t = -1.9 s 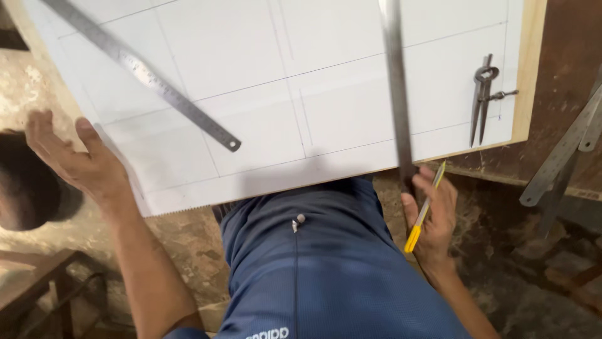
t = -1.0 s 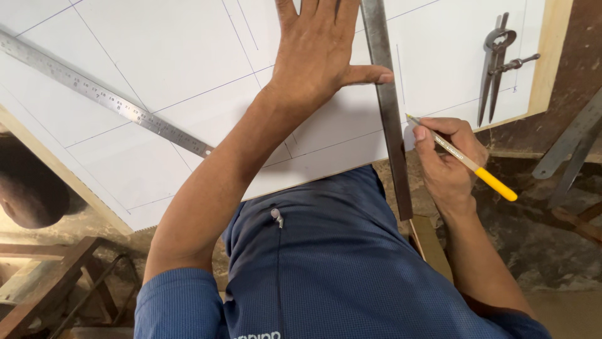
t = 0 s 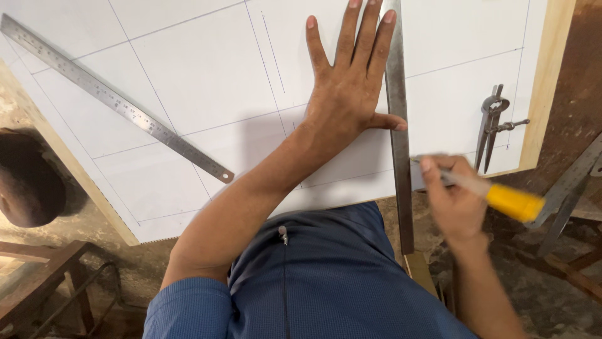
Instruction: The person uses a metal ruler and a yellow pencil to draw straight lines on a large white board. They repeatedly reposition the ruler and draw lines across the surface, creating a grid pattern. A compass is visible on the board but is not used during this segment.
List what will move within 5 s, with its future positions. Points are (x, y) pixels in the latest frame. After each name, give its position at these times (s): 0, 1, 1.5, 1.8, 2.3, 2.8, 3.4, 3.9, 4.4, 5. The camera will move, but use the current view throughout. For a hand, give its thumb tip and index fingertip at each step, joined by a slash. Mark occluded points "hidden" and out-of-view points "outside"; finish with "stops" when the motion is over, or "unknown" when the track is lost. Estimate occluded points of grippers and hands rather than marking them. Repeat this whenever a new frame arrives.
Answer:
yellow-capped pen: (480, 188) (512, 0) (510, 164) (464, 225) (464, 221) (490, 181) (510, 8) (502, 10) (481, 83) (484, 128)
long dark metal ruler: (397, 108) (397, 110) (400, 122) (403, 128) (410, 141) (403, 123) (399, 109) (400, 110) (402, 118) (406, 126)
right hand: (427, 163)/(427, 162) outside (458, 128)/(457, 123) (433, 188)/(439, 180) (435, 184)/(439, 177) (434, 158)/(439, 158) outside/(433, 3) (432, 6)/(434, 2) (437, 78)/(438, 68) (440, 113)/(444, 107)

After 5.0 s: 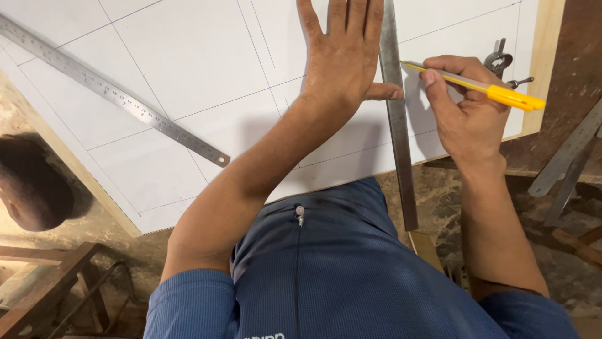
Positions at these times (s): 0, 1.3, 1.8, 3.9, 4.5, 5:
yellow-capped pen: (473, 85) (477, 187) (446, 172) (423, 177) (416, 187) (420, 182)
long dark metal ruler: (394, 92) (404, 97) (406, 53) (328, 105) (315, 79) (313, 79)
large white drawing board: (275, 89) (275, 89) (318, 55) (310, 55) stops
left hand: (397, 96)/outside (400, 104)/(363, 0) (132, 149)/(117, 157) (335, 99)/(266, 5) (340, 108)/(265, 1) (338, 114)/(262, 3)
right hand: (427, 73)/(431, 67) (442, 162)/(440, 152) (430, 164)/(436, 144) (372, 148)/(381, 141) (369, 157)/(378, 149) (370, 155)/(378, 148)

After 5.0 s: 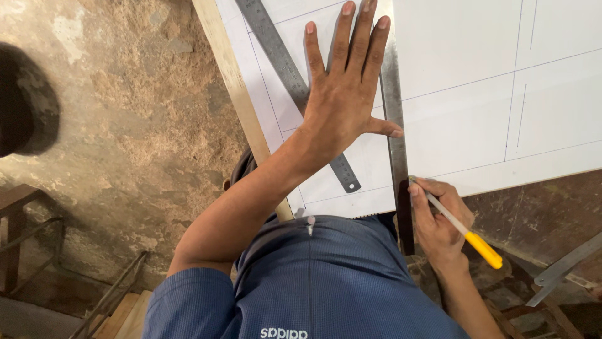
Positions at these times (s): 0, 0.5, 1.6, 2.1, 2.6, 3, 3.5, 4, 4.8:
yellow-capped pen: (457, 223) (478, 41) (512, 141) (452, 225) (448, 225) (482, 64) (466, 19) (467, 98) (417, 223)
long dark metal ruler: (393, 104) (391, 109) (393, 117) (395, 116) (397, 114) (398, 112) (393, 109) (394, 113) (402, 144)
right hand: (414, 186)/(421, 182) (424, 28)/(429, 27) (458, 108)/(455, 100) (426, 193)/(431, 185) (420, 188)/(424, 183) (433, 64)/(441, 60) (420, 25)/(420, 15) (422, 94)/(425, 87) (407, 214)/(402, 198)

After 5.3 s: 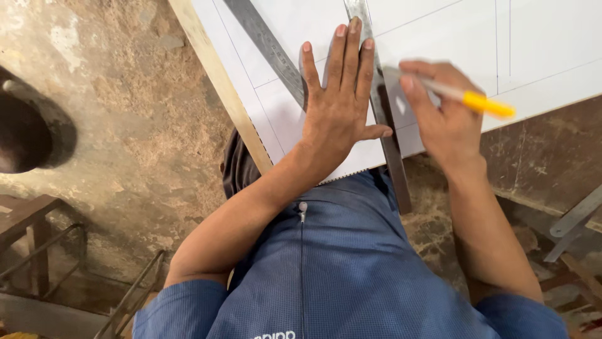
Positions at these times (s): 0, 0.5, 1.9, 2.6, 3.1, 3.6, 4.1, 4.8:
yellow-capped pen: (451, 92) (444, 83) (454, 184) (408, 212) (469, 81) (539, 86) (539, 88) (546, 100)
long dark metal ruler: (379, 92) (380, 93) (430, 67) (291, 45) (299, 95) (311, 84) (311, 85) (314, 103)
short steel ruler with hole: (285, 71) (285, 71) (285, 71) (285, 71) outside outside outside outside
left hand: (389, 139)/(363, 42) (387, 136)/(363, 41) (376, 177)/(369, 132) (324, 161)/(326, 143) (377, 203)/(382, 201) (414, 212)/(415, 207) (411, 203)/(416, 193) (356, 143)/(366, 131)
right hand: (405, 82)/(405, 68) (401, 78)/(402, 71) (434, 167)/(441, 153) (398, 175)/(401, 161) (447, 67)/(460, 48) (521, 66)/(532, 60) (527, 61)/(538, 56) (542, 71)/(546, 59)

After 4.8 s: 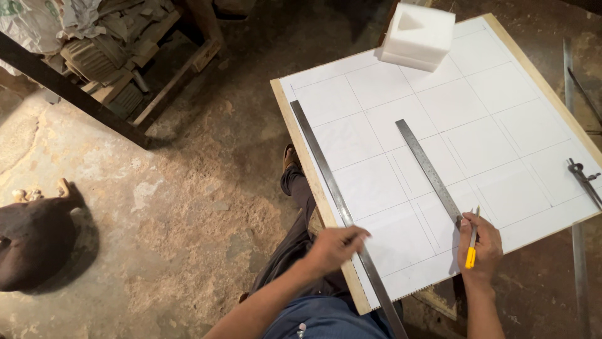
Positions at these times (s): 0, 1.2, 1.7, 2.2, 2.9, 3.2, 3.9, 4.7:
yellow-capped pen: (473, 238) (473, 237) (463, 279) (427, 286) (424, 286) (421, 292) (407, 289) (407, 294)
long dark metal ruler: (340, 207) (342, 205) (353, 205) (367, 222) (365, 226) (361, 215) (353, 201) (353, 203)
short steel ruler with hole: (429, 171) (430, 169) (442, 181) stops
left hand: (362, 238)/(368, 235) (344, 210)/(344, 206) (351, 217)/(350, 205) (371, 215)/(352, 165) (366, 227)/(345, 176) (366, 231)/(344, 169) (366, 229)/(340, 164) (366, 230)/(340, 164)
right hand: (465, 220)/(466, 216) (465, 219)/(466, 218) (451, 258)/(446, 243) (400, 258)/(405, 253) (392, 265)/(399, 264) (391, 265)/(396, 262) (381, 264)/(385, 262) (380, 268)/(386, 267)

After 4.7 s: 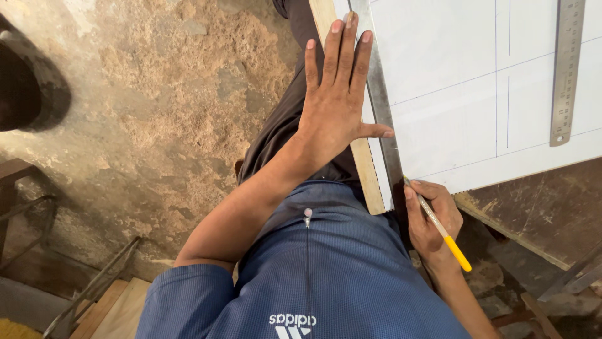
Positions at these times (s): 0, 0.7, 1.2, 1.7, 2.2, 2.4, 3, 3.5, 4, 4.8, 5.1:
yellow-capped pen: (437, 223) (446, 31) (430, 38) (451, 228) (438, 222) (457, 206) (440, 56) (436, 52) (447, 114) (409, 217) (452, 145)
long dark metal ruler: (380, 104) (380, 109) (380, 114) (391, 140) (389, 137) (382, 123) (382, 117) (384, 119) (385, 125) (391, 134) (388, 129)
left hand: (395, 139)/(362, 33) (390, 143)/(361, 37) (389, 140)/(361, 38) (393, 141)/(365, 61) (392, 139)/(366, 55) (394, 144)/(364, 40) (392, 139)/(363, 36) (392, 139)/(363, 36) (392, 140)/(364, 38) (398, 162)/(373, 77) (395, 165)/(371, 77)
right hand: (407, 189)/(415, 186) (396, 20)/(401, 20) (391, 27)/(396, 27) (422, 197)/(425, 188) (413, 193)/(415, 188) (416, 179)/(418, 175) (402, 40)/(405, 36) (401, 50)/(400, 40) (414, 109)/(417, 101) (402, 214)/(393, 195) (417, 129)/(421, 117)

